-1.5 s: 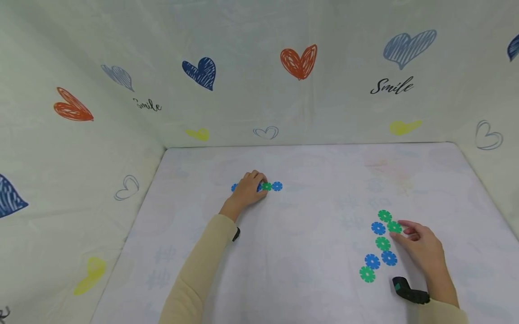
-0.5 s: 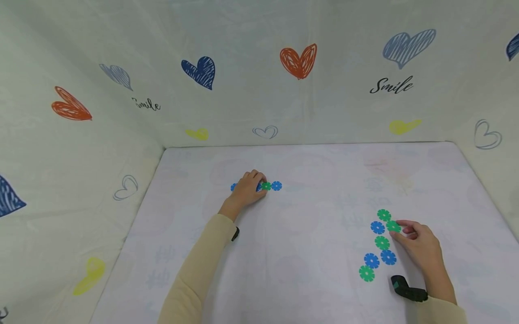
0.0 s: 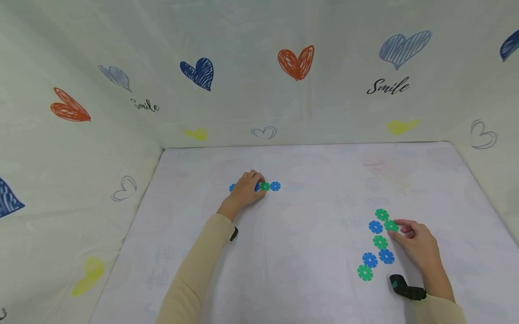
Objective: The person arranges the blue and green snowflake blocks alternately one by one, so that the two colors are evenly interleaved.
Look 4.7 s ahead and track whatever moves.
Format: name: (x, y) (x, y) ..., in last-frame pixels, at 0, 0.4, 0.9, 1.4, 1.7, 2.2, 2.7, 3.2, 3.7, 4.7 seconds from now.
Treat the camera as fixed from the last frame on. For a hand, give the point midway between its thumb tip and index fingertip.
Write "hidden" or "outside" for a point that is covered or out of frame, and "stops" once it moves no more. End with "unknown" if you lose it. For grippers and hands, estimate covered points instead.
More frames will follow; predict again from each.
left hand: (262, 187) (262, 186) (269, 186) stops

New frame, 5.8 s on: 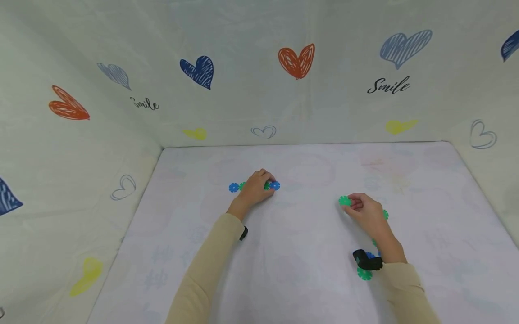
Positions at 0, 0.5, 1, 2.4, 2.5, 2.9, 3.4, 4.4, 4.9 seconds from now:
green snowflake block: (345, 202) (314, 194) (298, 189) (286, 186) stops
right hand: (346, 204) (315, 196) (297, 192) (285, 187) stops

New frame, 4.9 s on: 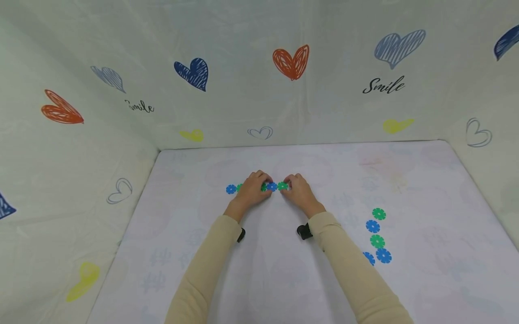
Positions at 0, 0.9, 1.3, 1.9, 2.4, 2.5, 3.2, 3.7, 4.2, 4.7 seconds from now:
right hand: (282, 187) (285, 188) (301, 196) (336, 218) (371, 236) (377, 239) (388, 257) stops

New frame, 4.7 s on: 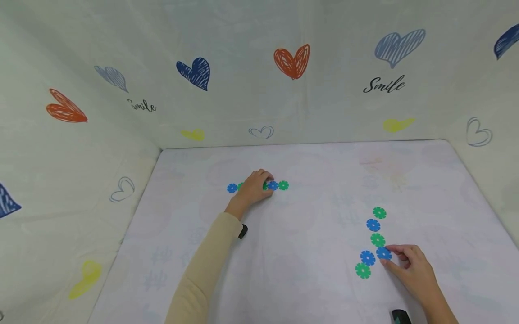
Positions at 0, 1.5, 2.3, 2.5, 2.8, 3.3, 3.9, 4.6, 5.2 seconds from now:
blue snowflake block: (384, 254) (384, 253) (383, 253) (383, 254) (383, 253) (384, 253) (385, 251) (355, 221) (326, 202)
left hand: (270, 186) (282, 186) stops
right hand: (386, 257) (386, 257) (385, 258) (385, 258) (386, 258) (387, 257) (388, 254) (356, 224) (326, 205)

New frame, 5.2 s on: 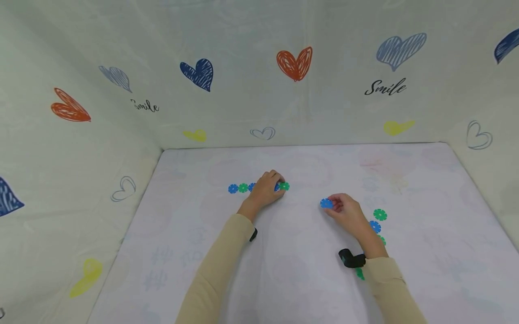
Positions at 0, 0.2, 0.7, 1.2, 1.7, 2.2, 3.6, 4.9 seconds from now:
blue snowflake block: (327, 203) (319, 201) (305, 193) (298, 186) stops
right hand: (326, 206) (320, 203) (306, 195) (298, 188) stops

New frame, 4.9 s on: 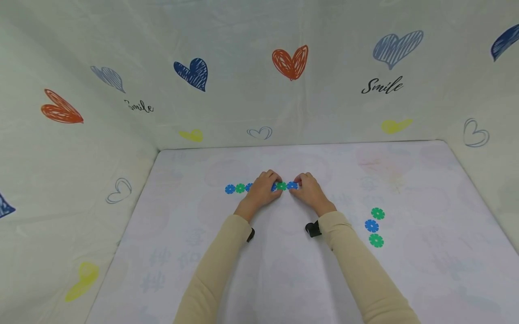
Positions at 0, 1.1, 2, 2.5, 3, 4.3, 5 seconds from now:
blue snowflake block: hidden hidden (365, 259) (365, 259) (365, 259) (362, 254) (360, 245)
right hand: (291, 187) (294, 186) (325, 205) (356, 227) (368, 252) (361, 273) (360, 264)

